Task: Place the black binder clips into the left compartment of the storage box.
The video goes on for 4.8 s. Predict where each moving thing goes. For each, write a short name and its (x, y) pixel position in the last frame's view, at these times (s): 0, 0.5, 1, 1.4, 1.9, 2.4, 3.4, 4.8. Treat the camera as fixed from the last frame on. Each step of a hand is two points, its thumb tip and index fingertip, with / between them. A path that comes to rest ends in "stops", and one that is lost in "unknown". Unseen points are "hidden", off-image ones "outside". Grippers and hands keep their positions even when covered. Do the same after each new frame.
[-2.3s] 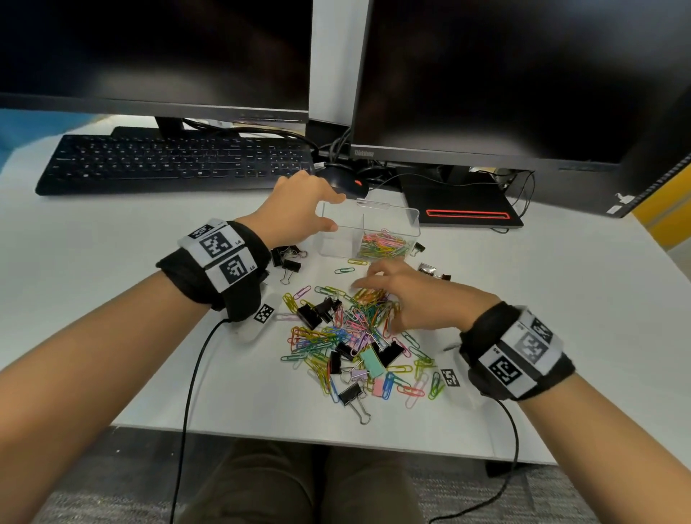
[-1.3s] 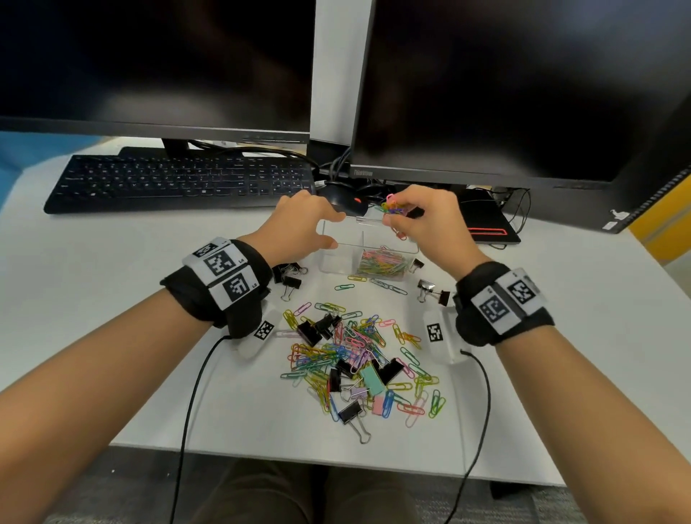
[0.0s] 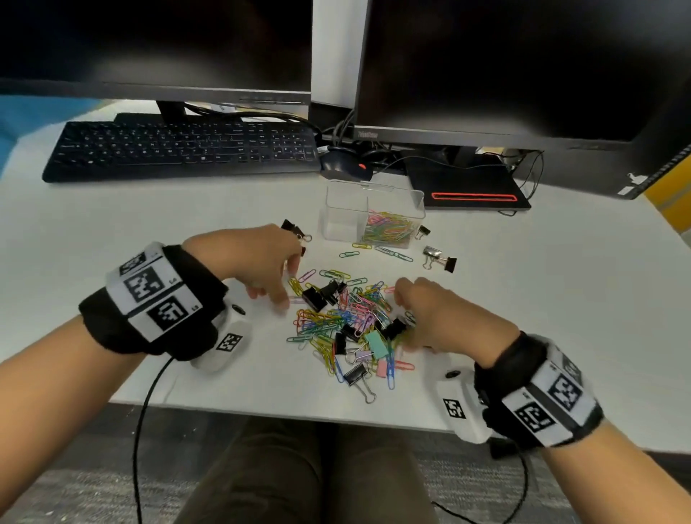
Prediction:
black binder clip: (313, 298) (331, 296) (329, 268) (311, 238) hidden hidden hidden hidden
black binder clip: (394, 328) (385, 308) (401, 285) (428, 256) (429, 261) stops
black binder clip: (330, 291) (330, 291) (330, 291) (330, 291) (330, 291) (340, 284) (303, 270) (303, 270)
bunch of colored paper clips: hidden hidden hidden hidden hidden (373, 286) (410, 177) hidden
left hand: (286, 308)/(289, 272) (330, 308)/(330, 276) (323, 276)/(332, 267) (314, 252)/(321, 232) (332, 262)/(344, 238) (332, 288)/(343, 281) (342, 212)/(342, 168) (343, 212)/(348, 176)
right hand: (408, 342)/(401, 303) (382, 292)/(380, 268) (396, 296)/(397, 276) (423, 268)/(429, 254) (386, 295)/(378, 263) (372, 309)/(359, 277) (402, 177)/(401, 168) (394, 276)/(347, 255)

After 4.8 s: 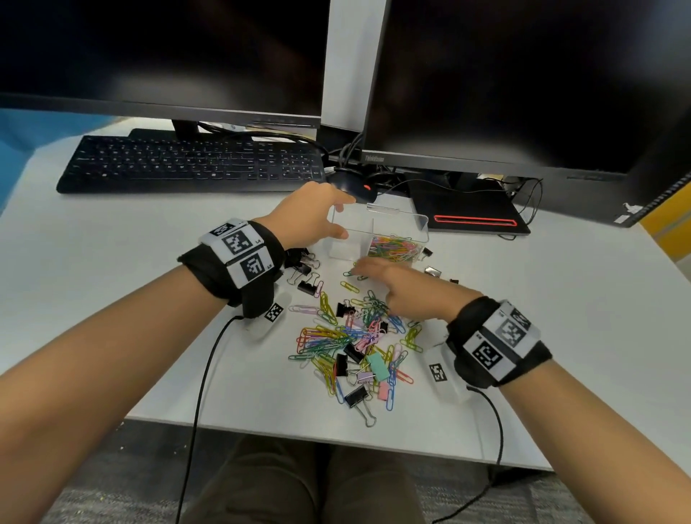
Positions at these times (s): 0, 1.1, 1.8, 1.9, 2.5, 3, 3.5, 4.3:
left hand: (348, 232)/(354, 197) (347, 234)/(351, 198) (348, 232)/(354, 196) (349, 233)/(355, 197) (315, 289)/(317, 282) (331, 327)/(340, 309) (335, 316)/(338, 304) (323, 261)/(321, 264)
right hand: (397, 297)/(351, 274) (386, 280)/(385, 275) (390, 215)/(394, 235) (387, 220)/(386, 226) (351, 304)/(321, 306) (369, 299)/(360, 302) (380, 308)/(381, 301) (430, 276)/(432, 262)

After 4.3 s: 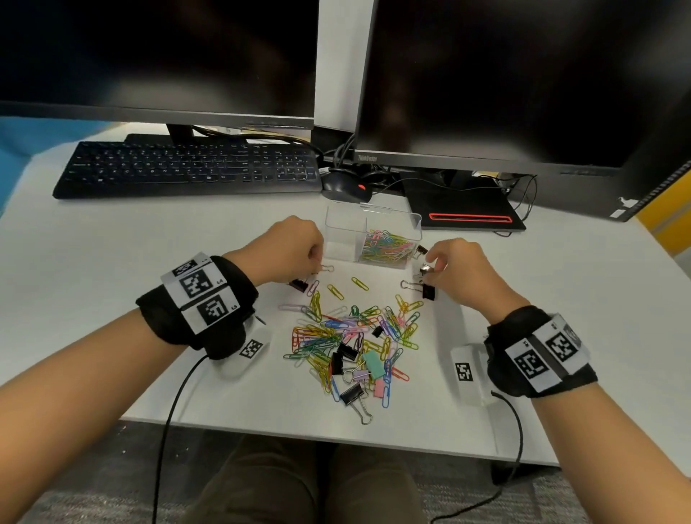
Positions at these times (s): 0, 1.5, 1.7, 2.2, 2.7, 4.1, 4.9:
bunch of colored paper clips: hidden (371, 301) (383, 293) (396, 213) hidden hidden hidden
left hand: (317, 261)/(316, 264) (337, 236)/(340, 221) (336, 237)/(342, 195) (334, 229)/(341, 197) (335, 229)/(342, 198) (354, 290)/(362, 297) (357, 285)/(358, 282)
right hand: (425, 274)/(426, 260) (376, 305)/(367, 301) (382, 299)/(378, 295) (390, 218)/(385, 209) (386, 240)/(372, 221) (386, 321)/(379, 324) (394, 340)/(388, 306)

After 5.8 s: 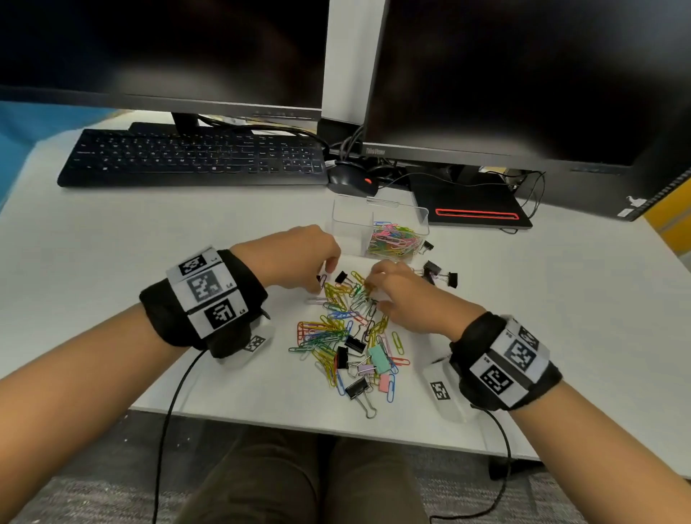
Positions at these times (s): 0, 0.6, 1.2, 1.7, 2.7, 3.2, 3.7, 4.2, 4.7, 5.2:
bunch of colored paper clips: hidden (355, 297) (399, 228) hidden hidden hidden hidden hidden hidden hidden
mint green binder clip: (379, 359) (379, 359) (379, 359) (379, 359) (386, 335) (413, 310) (441, 283) stops
pink binder clip: (385, 382) (385, 382) (385, 382) (385, 382) (385, 382) (385, 382) (386, 350) (392, 345) (398, 340) (404, 335)
lilac binder clip: (366, 370) (366, 370) (366, 370) (366, 370) (366, 370) (366, 370) (366, 370) (366, 370) (360, 336) (359, 323)
black binder clip: (342, 358) (342, 358) (342, 358) (342, 358) (347, 340) (330, 313) (314, 289) (299, 266) (292, 272) (292, 272)
left hand: (318, 287)/(328, 270) (323, 268)/(337, 269) (326, 321)/(329, 309) (297, 329)/(299, 298) (348, 363)/(352, 332) (360, 342)/(352, 320) (342, 290)/(341, 278) (297, 271)/(294, 265) (347, 340)/(365, 332) (353, 314)/(352, 314)
right hand: (380, 302)/(372, 291) (364, 301)/(355, 295) (400, 226)/(396, 222) (398, 248)/(396, 229) (380, 355)/(378, 326) (431, 285)/(442, 282) (386, 368)/(376, 317) (384, 333)/(390, 304) (380, 322)/(379, 323) (398, 304)/(391, 308)

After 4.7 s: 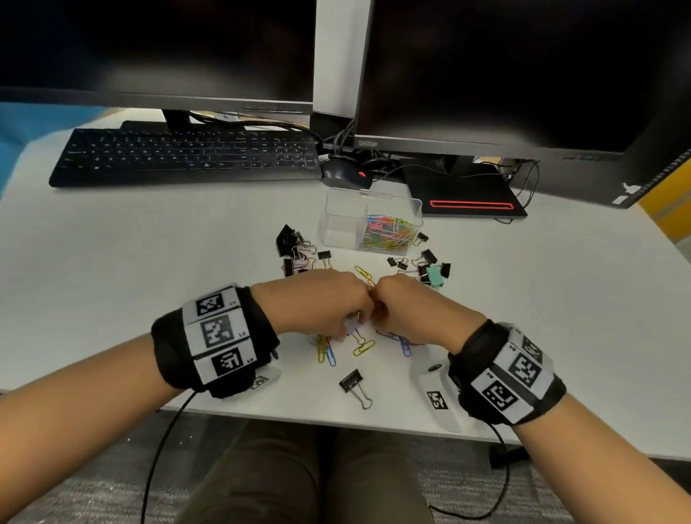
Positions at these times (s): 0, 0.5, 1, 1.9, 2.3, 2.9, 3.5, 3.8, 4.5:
lilac binder clip: (351, 324) (350, 313) hidden hidden hidden (282, 287) stops
tangled bunch of colored paper clips: hidden hidden (353, 274) (364, 281) (388, 246) (416, 155) (396, 205) hidden hidden
left hand: (343, 332)/(361, 323) (348, 306)/(348, 307) (286, 282)/(282, 260) (326, 332)/(323, 279) (334, 320)/(336, 272) (344, 223)/(332, 172) (344, 216)/(339, 184) stops
right hand: (376, 313)/(375, 315) (393, 295)/(386, 299) (342, 285)/(356, 275) (362, 283)/(357, 273) (388, 251)/(385, 237) (415, 150)/(411, 142) (397, 202)/(391, 191) (429, 192)/(407, 187) (395, 248)/(378, 224)

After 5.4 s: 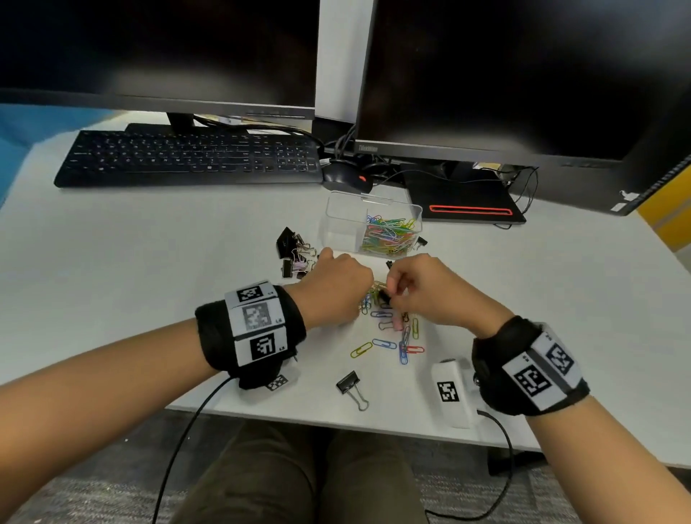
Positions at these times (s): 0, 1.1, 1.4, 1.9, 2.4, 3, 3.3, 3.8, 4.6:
black binder clip: (348, 382) (348, 382) (348, 382) (349, 380) (283, 271) (277, 278) stops
black binder clip: (384, 296) (404, 310) (425, 279) (423, 277) (423, 277) (423, 277) (423, 277) (423, 277) hidden
bunch of colored paper clips: hidden hidden hidden (397, 314) (368, 299) (363, 307) (363, 304) (400, 194) hidden
left hand: (351, 297)/(356, 297) (308, 322)/(308, 319) (329, 330)/(324, 286) (346, 397)/(364, 375) (289, 288)/(286, 265) (330, 338)/(331, 319) (344, 236)/(346, 186) (342, 220)/(345, 188) (342, 220)/(344, 185)
right hand: (395, 303)/(390, 299) (396, 321)/(398, 318) (424, 284)/(428, 272) (398, 349)/(395, 301) (360, 321)/(349, 267) (362, 335)/(356, 295) (376, 304)/(369, 306) (401, 202)/(400, 197) (334, 329)/(340, 260)

